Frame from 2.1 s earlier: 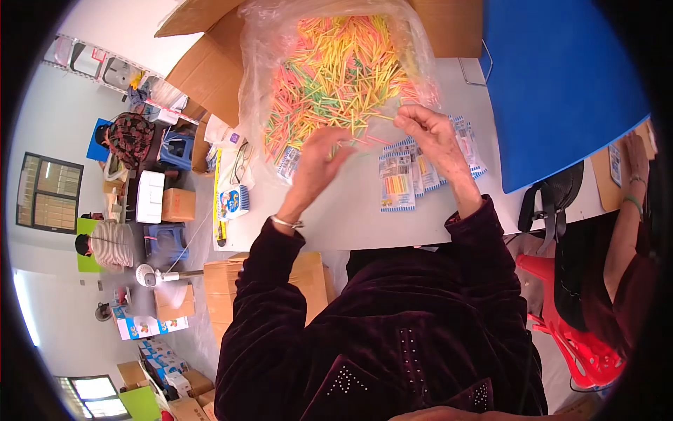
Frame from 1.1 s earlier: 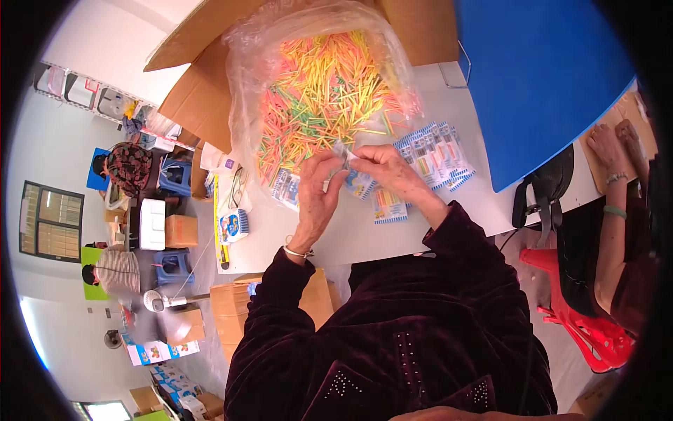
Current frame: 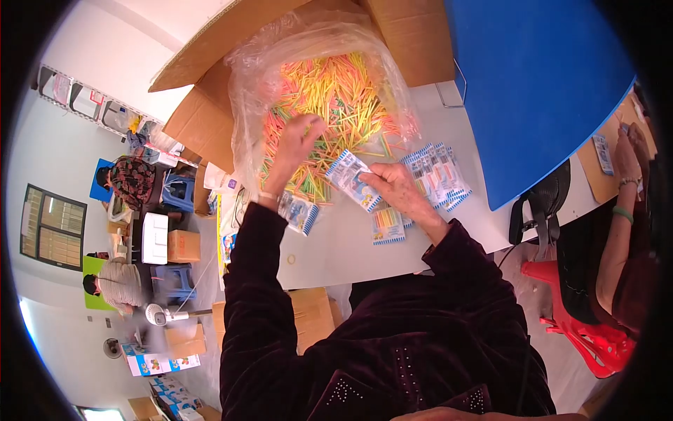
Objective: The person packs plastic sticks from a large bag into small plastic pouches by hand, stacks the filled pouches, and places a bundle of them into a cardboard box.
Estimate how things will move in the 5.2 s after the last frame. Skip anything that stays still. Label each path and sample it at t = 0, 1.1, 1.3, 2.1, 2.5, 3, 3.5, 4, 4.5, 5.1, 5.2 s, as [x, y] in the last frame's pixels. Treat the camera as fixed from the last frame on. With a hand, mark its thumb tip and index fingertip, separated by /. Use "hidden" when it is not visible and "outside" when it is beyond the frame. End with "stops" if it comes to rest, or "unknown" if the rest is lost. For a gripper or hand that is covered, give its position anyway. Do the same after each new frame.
blue-and-white plastic pouch: [355, 181] [356, 180] [356, 177] [382, 114] [346, 118] [365, 120] [362, 146] [361, 170] [363, 170] stops
bunch of yellow plastic sticks: hidden hidden hidden [328, 104] [356, 158] [333, 144] [310, 120] [318, 116] [326, 127] [333, 139] [331, 140]
left hand: [321, 125]/[319, 120] [313, 89]/[302, 88] [314, 89]/[301, 86] [330, 114]/[334, 119] [361, 156]/[367, 162] [340, 146]/[349, 144] [321, 118]/[326, 121] [322, 111]/[337, 111] [338, 123]/[359, 132] [341, 135]/[351, 135] [342, 136]/[347, 135]
right hand: [363, 179]/[367, 182] [362, 178]/[367, 182] [363, 175]/[368, 179] [390, 115]/[380, 114] [354, 112]/[350, 113] [374, 117]/[367, 114] [373, 146]/[367, 146] [370, 166]/[364, 166] stops

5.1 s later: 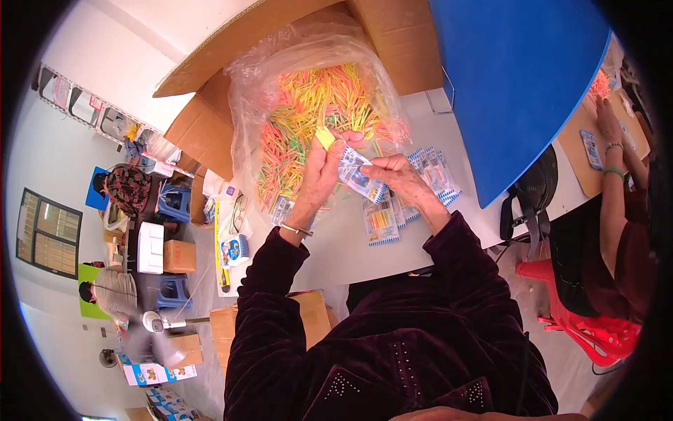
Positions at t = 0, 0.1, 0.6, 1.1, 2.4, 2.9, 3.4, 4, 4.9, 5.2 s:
bunch of yellow plastic sticks: [330, 143] [328, 144] [322, 155] [318, 150] [323, 157] [359, 174] [358, 175] [358, 173] [360, 177] [363, 175]
left hand: [338, 139]/[346, 139] [338, 140]/[343, 140] [332, 152]/[340, 151] [327, 145]/[341, 147] [332, 155]/[345, 156] [335, 155]/[337, 140] [345, 149]/[345, 137] [336, 132]/[344, 135] [357, 165]/[353, 144] [362, 162]/[358, 142]

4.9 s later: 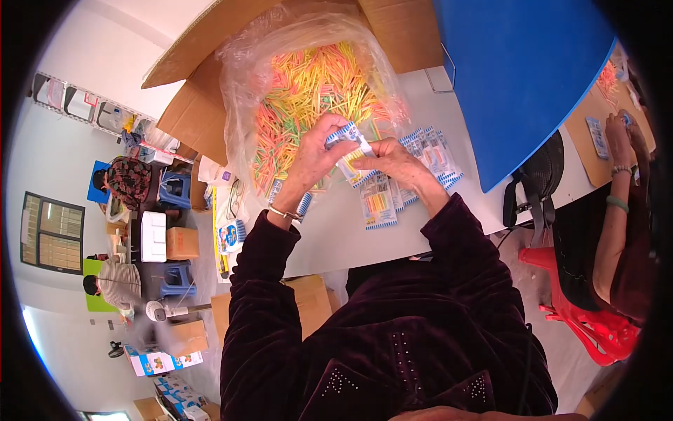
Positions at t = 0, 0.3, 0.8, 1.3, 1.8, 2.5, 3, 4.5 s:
blue-and-white plastic pouch: [352, 154] [356, 150] [361, 139] [355, 146] [347, 158] [353, 163] [360, 173] [408, 176]
bunch of yellow plastic sticks: [354, 159] [358, 156] [361, 148] [357, 156] [350, 168] [355, 172] [360, 180] [404, 181]
stack of filled pouches: [406, 181] [406, 181] [406, 181] [406, 181] [406, 181] [406, 181] [406, 181] [422, 171]
left hand: [352, 146]/[346, 124] [356, 143]/[351, 122] [320, 180]/[327, 169] [301, 128]/[298, 119] [322, 127]/[320, 120] [318, 134]/[322, 133] [352, 160]/[356, 154] [412, 193]/[397, 171]
right hand: [355, 165]/[349, 159] [357, 160]/[352, 157] [363, 144]/[358, 143] [360, 154]/[354, 153] [353, 164]/[347, 165] [352, 168]/[350, 171] [370, 156]/[369, 152] [429, 175]/[442, 154]

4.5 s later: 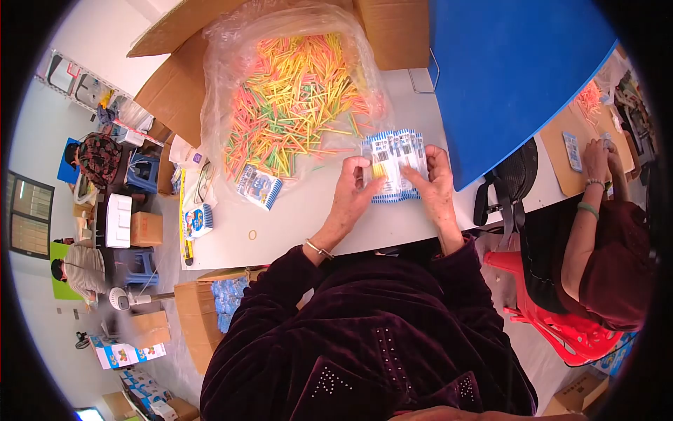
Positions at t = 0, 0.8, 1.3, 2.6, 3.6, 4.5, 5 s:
stack of filled pouches: [397, 165] [382, 168] [382, 170] [371, 179] [240, 221] [233, 345] [239, 346]
left hand: [385, 186]/[372, 163] [387, 192]/[372, 142] [391, 201]/[353, 146] [383, 215]/[349, 146] [265, 220]/[250, 183] [236, 344]/[222, 337] [236, 342]/[222, 331]
right hand: [404, 169]/[418, 150] [410, 164]/[416, 144] [401, 186]/[411, 161] [372, 219]/[392, 156] [373, 225]/[387, 160] [382, 198]/[386, 160] [384, 193]/[389, 158]

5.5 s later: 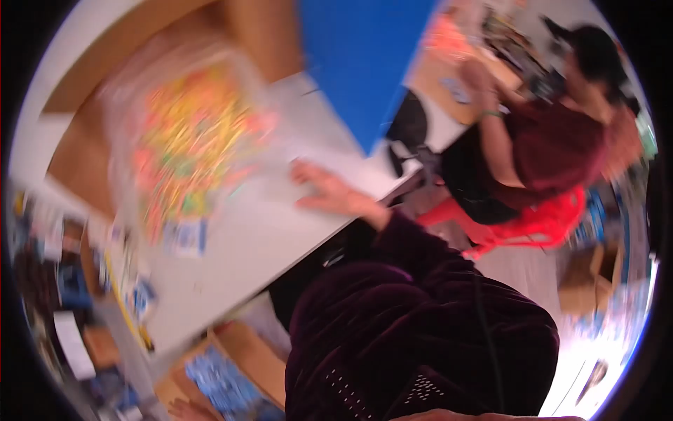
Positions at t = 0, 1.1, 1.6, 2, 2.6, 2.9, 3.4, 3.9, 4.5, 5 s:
blue-and-white plastic pouch: [190, 236] [190, 236] [190, 236] [190, 236] [188, 232] [247, 177] [264, 182] [263, 190] stops
left hand: [190, 403]/[178, 402] [241, 249]/[237, 228] [213, 175]/[203, 157] [196, 193]/[185, 178] [177, 229]/[170, 225] [239, 185]/[236, 173] [257, 175]/[254, 166] [242, 169]/[241, 164] [174, 140]/[173, 126] [174, 130]/[170, 120]
right hand: [300, 205]/[292, 171] [302, 203]/[295, 165] [263, 186]/[259, 164] [268, 185]/[262, 166] [268, 183]/[262, 165] [259, 174]/[250, 174] [270, 176]/[262, 174] [271, 182]/[275, 185] [269, 178]/[280, 179] [268, 177]/[278, 179]

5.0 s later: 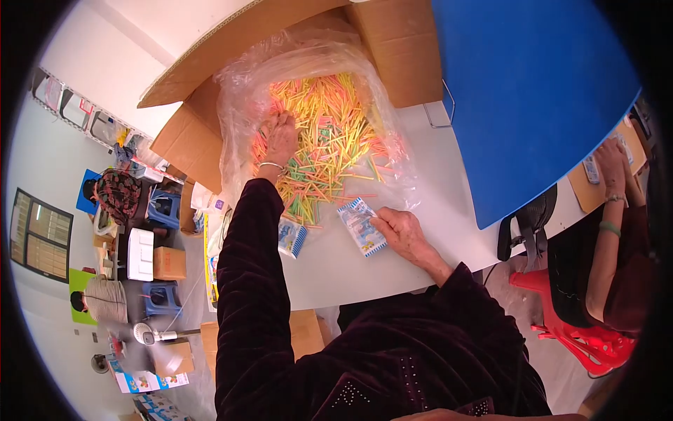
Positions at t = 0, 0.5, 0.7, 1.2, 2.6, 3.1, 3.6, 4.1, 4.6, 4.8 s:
blue-and-white plastic pouch: [363, 226] [365, 227] [373, 212] [389, 152] [371, 203] [372, 220] [376, 227] stops
bunch of yellow plastic sticks: hidden [280, 115] [288, 125] [330, 146] [313, 157] [332, 172] [340, 182] stops
left hand: [295, 128]/[292, 118] [288, 112]/[288, 106] [287, 113]/[298, 114] [335, 137]/[344, 141] [309, 143]/[326, 143] [334, 159]/[351, 158] [348, 175]/[360, 178] [345, 176]/[364, 178] [349, 179]/[366, 181] [357, 189]/[363, 177]
right hand: [374, 221]/[383, 224] [375, 220]/[383, 223] [381, 210]/[382, 217] [390, 157]/[382, 149] [372, 189]/[366, 188] [370, 209]/[363, 207] stops

